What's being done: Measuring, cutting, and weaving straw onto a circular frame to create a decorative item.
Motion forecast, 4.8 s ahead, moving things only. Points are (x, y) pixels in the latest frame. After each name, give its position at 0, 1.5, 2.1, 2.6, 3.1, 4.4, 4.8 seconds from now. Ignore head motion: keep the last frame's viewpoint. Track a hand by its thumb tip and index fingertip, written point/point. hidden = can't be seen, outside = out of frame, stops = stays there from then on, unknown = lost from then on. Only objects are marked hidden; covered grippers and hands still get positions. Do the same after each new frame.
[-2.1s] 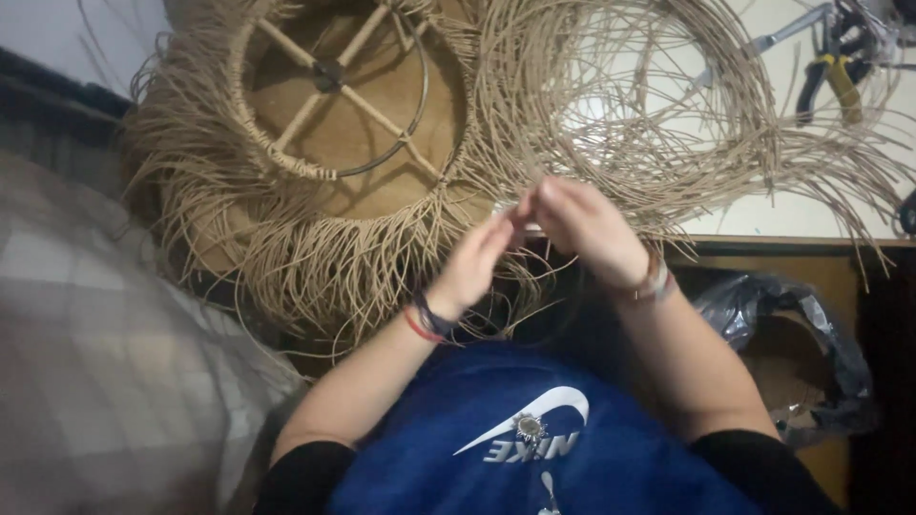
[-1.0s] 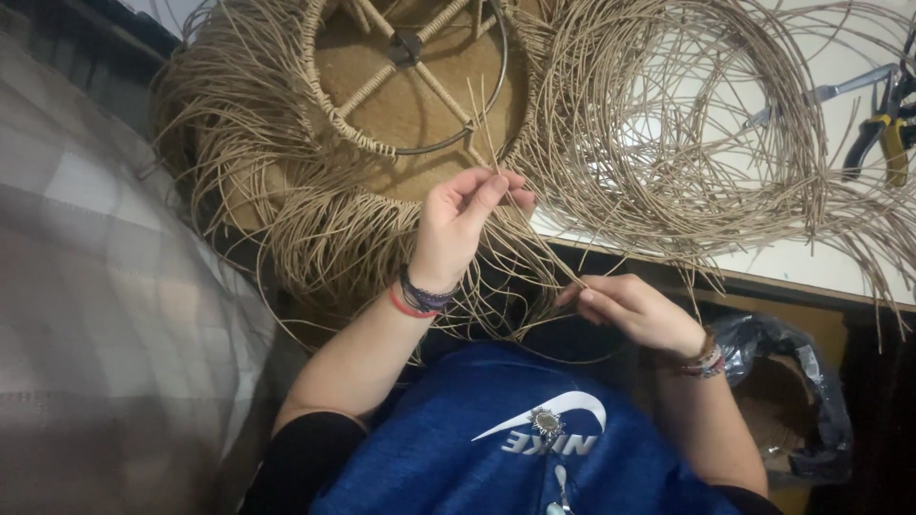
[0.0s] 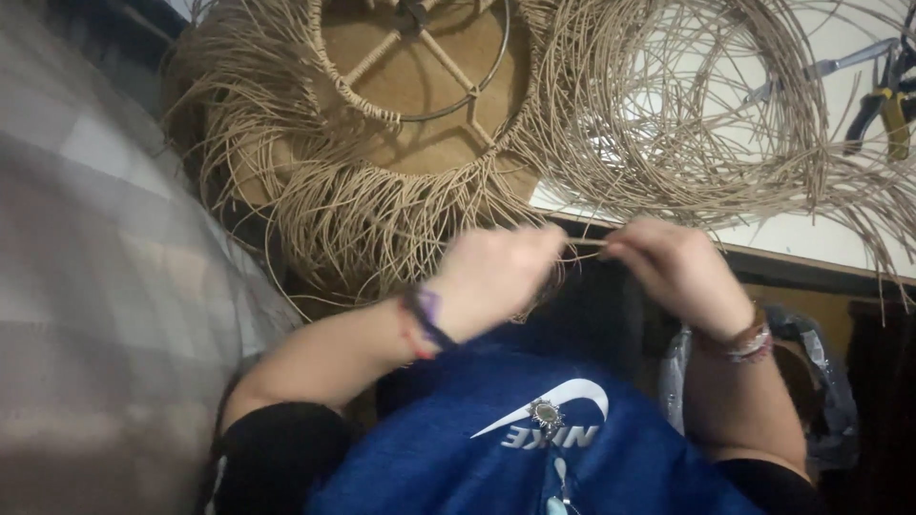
long tan straw strand: (584, 242) (532, 205) (417, 122) (441, 124) (482, 135) (453, 107) (403, 56)
left hand: (544, 251)/(553, 235) (472, 229)/(491, 202) (456, 171)/(429, 122) (452, 146)/(447, 142) (475, 132)/(476, 134) (459, 153)/(468, 134) (431, 159)/(411, 162)
right hand: (612, 248)/(610, 251) (579, 204)/(570, 205) (448, 108)/(448, 102) (451, 113)/(449, 71) (485, 180)/(474, 166) (476, 145)/(469, 154) (494, 135)/(486, 150)

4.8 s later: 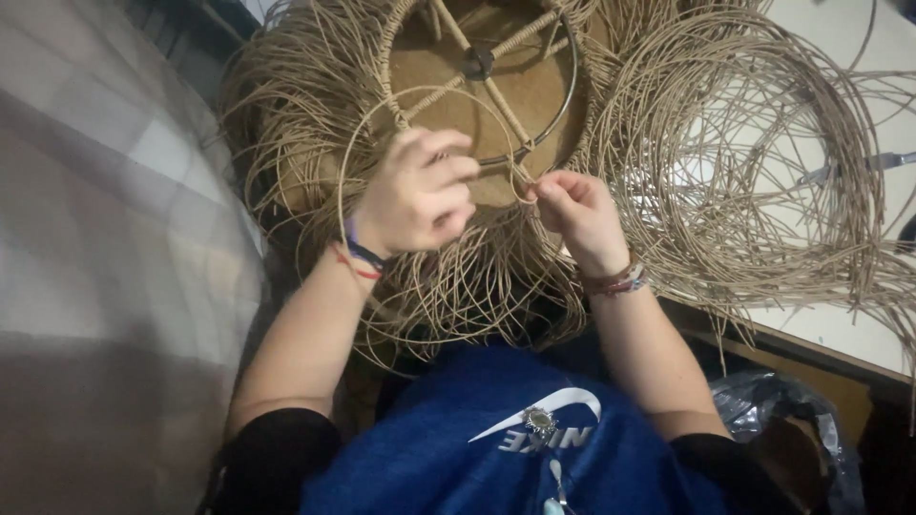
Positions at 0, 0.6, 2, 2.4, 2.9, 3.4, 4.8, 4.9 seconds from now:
long tan straw strand: (465, 97) (481, 206) (461, 174) (481, 173) (478, 157) (471, 157) (394, 176) hidden
left hand: (476, 203)/(455, 201) (465, 185)/(412, 202) (431, 145)/(445, 184) (455, 83)/(441, 129) (411, 27)/(414, 76) (389, 82)/(403, 125) (385, 250)/(373, 239) (455, 251)/(450, 243)
right hand: (541, 184)/(530, 196) (525, 196)/(520, 204) (490, 195)/(486, 188) (492, 197)/(497, 205) (500, 211)/(507, 221) (492, 213)/(492, 219) (567, 231)/(564, 204) (630, 243)/(629, 232)

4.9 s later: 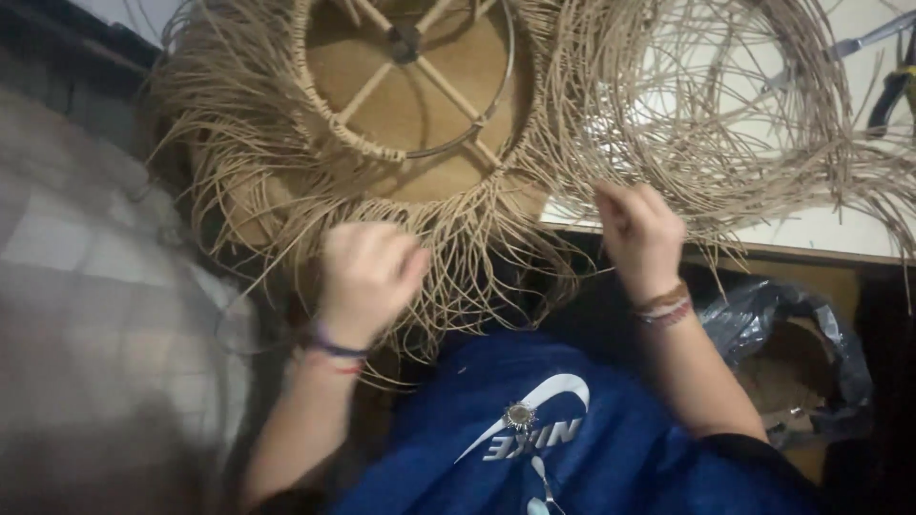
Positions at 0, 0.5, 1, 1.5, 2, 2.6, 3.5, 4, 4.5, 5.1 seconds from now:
long tan straw strand: hidden (560, 91) (597, 319) (621, 261) (579, 252) (562, 247) (561, 262) (610, 291) (605, 283) (572, 243)
left hand: (426, 252)/(419, 245) (559, 90)/(549, 100) (502, 198)/(524, 219) (636, 269)/(640, 251) (549, 140)/(574, 156) (552, 247)/(562, 249) (512, 253)/(468, 294) (513, 277)/(537, 282) (590, 300)/(584, 294) (484, 245)/(499, 243)
right hand: (602, 198)/(598, 188) (629, 262)/(632, 269) (774, 200)/(749, 192) (631, 250)/(614, 274) (627, 332)/(635, 345) (586, 231)/(572, 251) (623, 282)/(610, 288) (677, 312)/(674, 312) (620, 288)/(620, 291) (640, 269)/(644, 269)

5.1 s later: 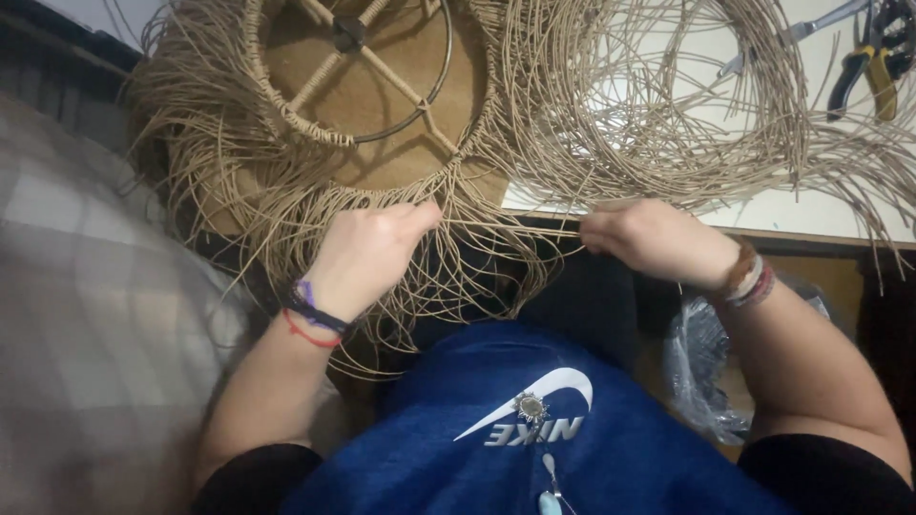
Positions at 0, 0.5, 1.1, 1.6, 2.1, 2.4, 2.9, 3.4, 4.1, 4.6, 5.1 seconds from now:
long tan straw strand: (515, 217) (471, 226) (355, 135) (426, 153) (428, 145) (427, 174) (342, 184) (382, 171) (365, 123) (363, 128) (366, 162)
left hand: (422, 217)/(441, 217) (424, 281)/(419, 273) (415, 184)/(388, 144) (451, 211)/(445, 218) (384, 105)/(390, 88) (406, 181)/(407, 148) (258, 120)/(243, 147) (366, 196)/(392, 205) (245, 17)/(276, 80) (234, 85)/(277, 140) (365, 180)/(368, 224)
right hand: (587, 244)/(592, 244) (547, 166)/(539, 171) (402, 132)/(410, 133) (442, 178)/(420, 172) (450, 148)/(443, 139) (435, 162)/(434, 169) (436, 159)/(439, 165) (394, 176)/(393, 179) (409, 178)/(415, 185) (418, 191)/(408, 196) (375, 142)/(377, 125)

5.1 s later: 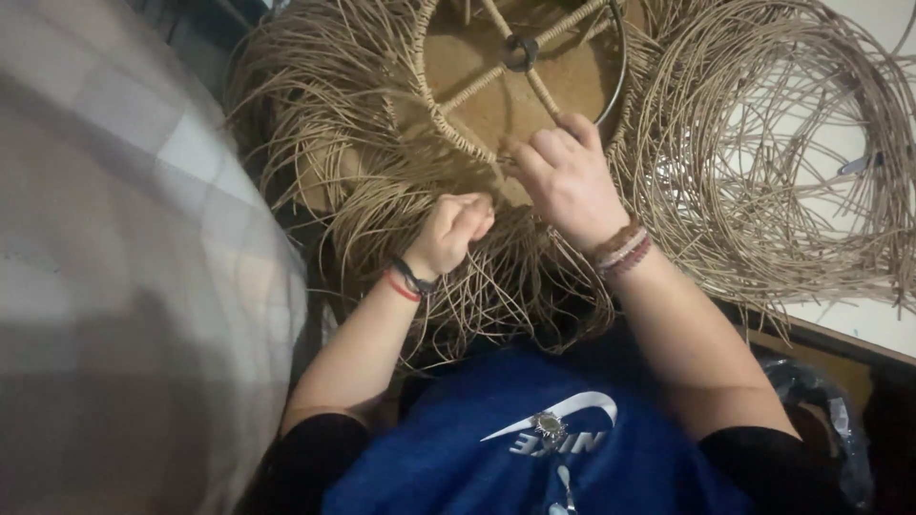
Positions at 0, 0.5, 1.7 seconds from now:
long tan straw strand: (490, 183) (429, 177) hidden
left hand: (484, 201)/(468, 243) (430, 249)/(400, 247) (708, 147)/(692, 167)
right hand: (506, 167)/(514, 151) (506, 166)/(511, 150) (738, 310)/(733, 309)

